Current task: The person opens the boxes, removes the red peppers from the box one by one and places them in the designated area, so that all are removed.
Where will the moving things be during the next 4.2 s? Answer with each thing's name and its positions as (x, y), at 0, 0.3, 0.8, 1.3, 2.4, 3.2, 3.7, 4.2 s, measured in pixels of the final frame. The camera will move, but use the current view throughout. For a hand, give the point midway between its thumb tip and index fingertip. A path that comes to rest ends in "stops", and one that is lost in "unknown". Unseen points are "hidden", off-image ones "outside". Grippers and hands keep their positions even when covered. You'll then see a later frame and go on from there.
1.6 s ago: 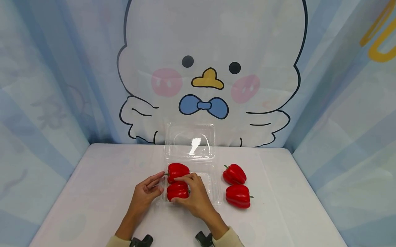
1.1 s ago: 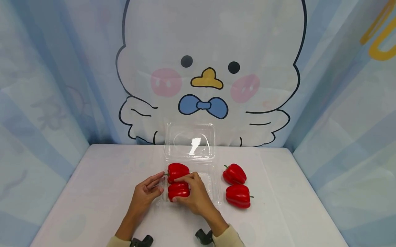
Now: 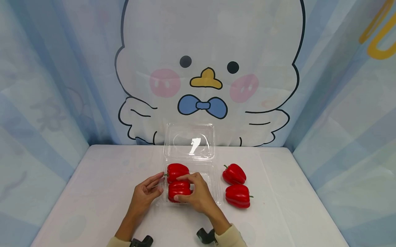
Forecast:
red bell pepper: (179, 191) (179, 192) (179, 191) (179, 190) (185, 185) (195, 179) (202, 175) (211, 173)
right hand: (178, 186) (178, 186) (179, 184) (181, 182) (187, 178) (198, 172) (207, 169) (214, 166)

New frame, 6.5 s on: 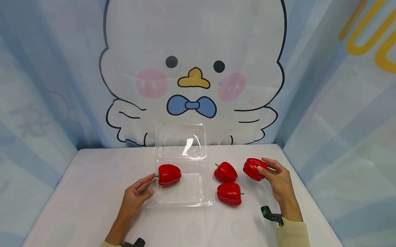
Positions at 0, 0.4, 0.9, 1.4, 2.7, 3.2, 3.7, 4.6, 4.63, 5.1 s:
right hand: (260, 161) (262, 162) (261, 163) (259, 163) (257, 156) (248, 153) (235, 154) (207, 162) (206, 162) (194, 166)

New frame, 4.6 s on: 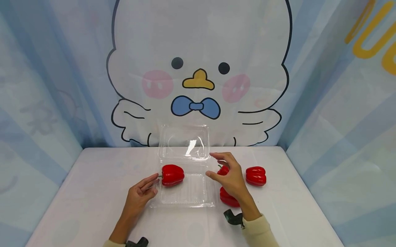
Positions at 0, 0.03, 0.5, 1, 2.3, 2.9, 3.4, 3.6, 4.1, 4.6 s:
right hand: (210, 163) (209, 163) (198, 166) (187, 169) (171, 173) (168, 173) (168, 176) (169, 175) (171, 175) (175, 172)

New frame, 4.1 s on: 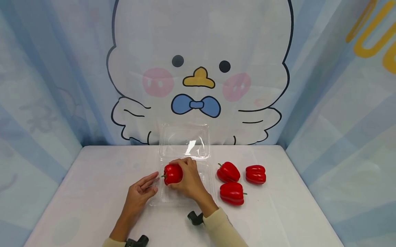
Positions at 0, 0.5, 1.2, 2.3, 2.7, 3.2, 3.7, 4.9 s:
red bell pepper: (174, 174) (178, 172) (186, 170) (204, 167) (210, 166) (219, 167) (228, 168) (248, 174)
right hand: (171, 173) (175, 171) (182, 168) (201, 166) (207, 165) (217, 164) (227, 167) (247, 172)

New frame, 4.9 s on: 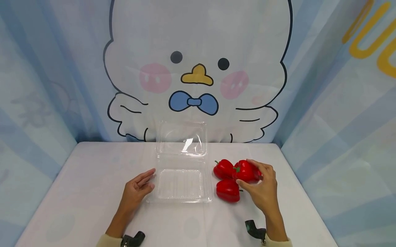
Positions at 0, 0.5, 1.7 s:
red bell pepper: (245, 172) (252, 175) (261, 188)
right hand: (244, 170) (250, 173) (258, 184)

